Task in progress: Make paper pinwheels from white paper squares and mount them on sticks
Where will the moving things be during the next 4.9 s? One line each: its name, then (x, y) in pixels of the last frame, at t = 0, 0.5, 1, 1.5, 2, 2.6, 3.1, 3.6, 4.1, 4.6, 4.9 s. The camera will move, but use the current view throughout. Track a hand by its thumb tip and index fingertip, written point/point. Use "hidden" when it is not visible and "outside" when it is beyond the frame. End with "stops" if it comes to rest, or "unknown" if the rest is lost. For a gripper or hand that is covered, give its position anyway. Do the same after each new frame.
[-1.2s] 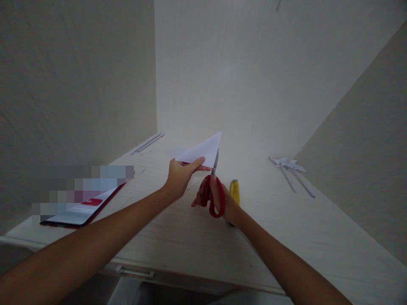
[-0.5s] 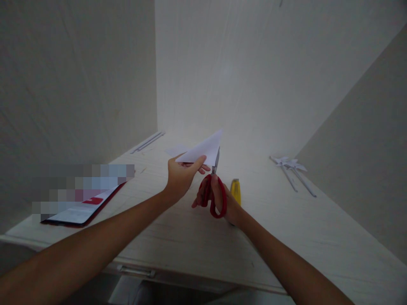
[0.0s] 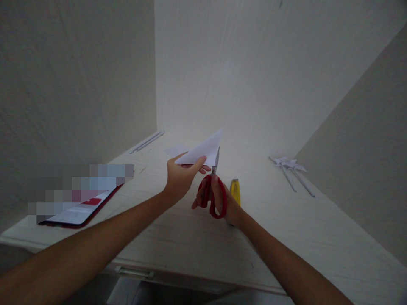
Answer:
red-handled scissors: (214, 181) (214, 181) (214, 181) (214, 181) (214, 181) (215, 181) (216, 181) (243, 167) (242, 165) (231, 165) (233, 169)
white paper folded into a triangle: (205, 150) (205, 150) (205, 150) (205, 150) (205, 150) (205, 150) (205, 150) (212, 158) (214, 164) (203, 168) (200, 162)
left hand: (207, 157)/(205, 162) (207, 156)/(205, 159) (207, 157)/(205, 161) (207, 157)/(205, 160) (207, 156)/(204, 160) (207, 156)/(204, 160) (208, 157)/(205, 160) (212, 164)/(209, 163) (205, 157)/(205, 152) (207, 165)/(208, 163) (203, 162)/(204, 155)
right hand: (215, 174)/(203, 195) (213, 175)/(198, 194) (213, 173)/(199, 194) (212, 174)/(208, 199) (214, 173)/(199, 197) (212, 175)/(206, 196) (208, 175)/(202, 193) (223, 164)/(229, 170) (225, 167)/(234, 166) (221, 167)/(225, 169) (222, 179)/(223, 184)

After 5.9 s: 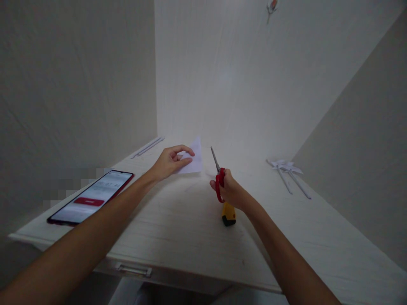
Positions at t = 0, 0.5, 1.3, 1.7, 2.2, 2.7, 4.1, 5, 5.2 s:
red-handled scissors: (220, 175) (220, 174) (217, 180) stops
white paper folded into a triangle: (193, 161) (194, 162) (194, 162) (193, 160) (193, 160) (195, 163) (200, 173) stops
left hand: (193, 161)/(194, 157) (193, 162)/(194, 156) (193, 161)/(193, 156) (193, 161)/(193, 155) (193, 160)/(192, 154) (194, 163)/(195, 157) (202, 169)/(205, 161) stops
right hand: (208, 184)/(219, 179) (209, 178)/(217, 181) (220, 171)/(211, 191) (219, 173)/(214, 197) (220, 172)/(213, 195) (216, 173)/(211, 195) (221, 172)/(213, 197) (217, 175)/(213, 197) (216, 175)/(214, 196)

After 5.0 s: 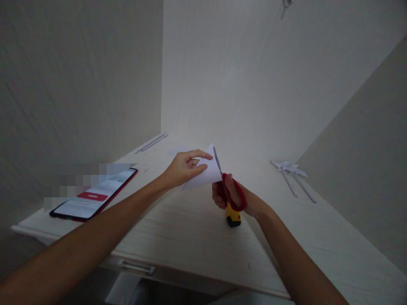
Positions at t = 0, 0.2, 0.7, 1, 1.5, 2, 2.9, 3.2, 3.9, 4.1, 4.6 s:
red-handled scissors: (224, 181) (223, 181) (223, 181) (224, 182) (223, 182) (223, 181) (223, 181) (221, 178) (229, 171) (229, 172) (225, 174)
white paper folded into a triangle: (207, 172) (207, 172) (207, 172) (207, 172) (207, 172) (207, 172) (206, 171) (203, 169) (200, 168) stops
left hand: (208, 167)/(212, 160) (209, 167)/(212, 159) (209, 169)/(212, 158) (209, 168)/(211, 158) (209, 169)/(212, 158) (209, 169)/(212, 159) (207, 166)/(211, 156) (206, 163)/(208, 154) stops
right hand: (226, 175)/(220, 198) (224, 175)/(221, 197) (223, 176)/(220, 196) (222, 177)/(219, 196) (221, 177)/(218, 195) (220, 176)/(217, 194) (216, 178)/(214, 193) (213, 179)/(212, 188) (222, 168)/(219, 174) (221, 173)/(221, 181) (218, 172)/(218, 179)

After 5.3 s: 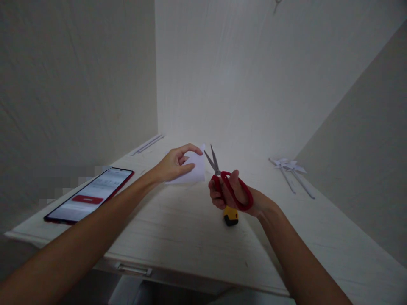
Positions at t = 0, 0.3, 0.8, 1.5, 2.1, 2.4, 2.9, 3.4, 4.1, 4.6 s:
red-handled scissors: (221, 179) (221, 179) (220, 180) (219, 178) (221, 177) (221, 177) (221, 177) (220, 177) (231, 167) (233, 165)
white paper folded into a triangle: (195, 169) (195, 170) (194, 170) (199, 177) (205, 183) (206, 184) (207, 185) (207, 186) (202, 174) (202, 167)
left hand: (196, 167)/(200, 155) (196, 167)/(200, 156) (195, 168)/(201, 157) (201, 173)/(207, 160) (209, 177)/(214, 164) (210, 180)/(214, 165) (210, 181)/(215, 166) (210, 180)/(215, 165) (208, 170)/(209, 164) (200, 159)/(207, 159)
right hand: (231, 167)/(213, 187) (232, 167)/(215, 190) (229, 168)/(217, 191) (225, 170)/(214, 190) (229, 171)/(216, 199) (229, 168)/(215, 199) (231, 167)/(217, 200) (226, 170)/(217, 201) (227, 159)/(221, 180) (216, 168)/(225, 169)

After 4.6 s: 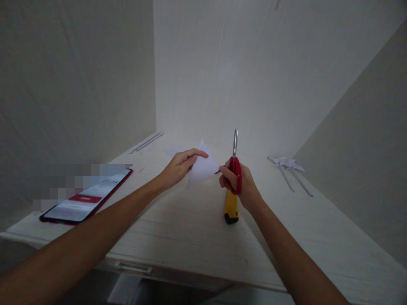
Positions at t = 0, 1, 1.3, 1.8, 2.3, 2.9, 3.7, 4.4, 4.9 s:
red-handled scissors: (234, 164) (229, 164) (225, 171) (220, 174) (220, 174) (220, 174) (219, 175) stops
white paper folded into a triangle: (202, 166) (206, 164) (204, 159) (202, 154) stops
left hand: (200, 158)/(207, 158) (205, 164)/(206, 148) (203, 161)/(207, 150) (201, 160)/(203, 144) stops
right hand: (217, 166)/(226, 168) (224, 158)/(219, 170) (223, 174)/(216, 176) (225, 170)/(209, 183) (226, 171)/(209, 186) (226, 168)/(210, 185) (223, 171)/(212, 189) (219, 171)/(213, 191) (216, 170)/(213, 188)

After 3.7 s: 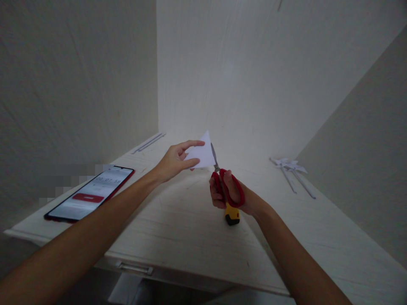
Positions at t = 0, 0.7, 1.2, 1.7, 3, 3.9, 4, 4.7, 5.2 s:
red-handled scissors: (220, 175) (219, 176) (218, 176) (218, 177) (218, 173) (226, 169) (228, 172) (225, 180) (224, 180)
right hand: (224, 172)/(214, 189) (221, 172)/(214, 191) (217, 171)/(214, 189) (217, 171)/(213, 192) (211, 172)/(212, 185) (213, 178)/(218, 170) (213, 183)/(215, 173) (230, 169)/(215, 192) (230, 171)/(214, 193)

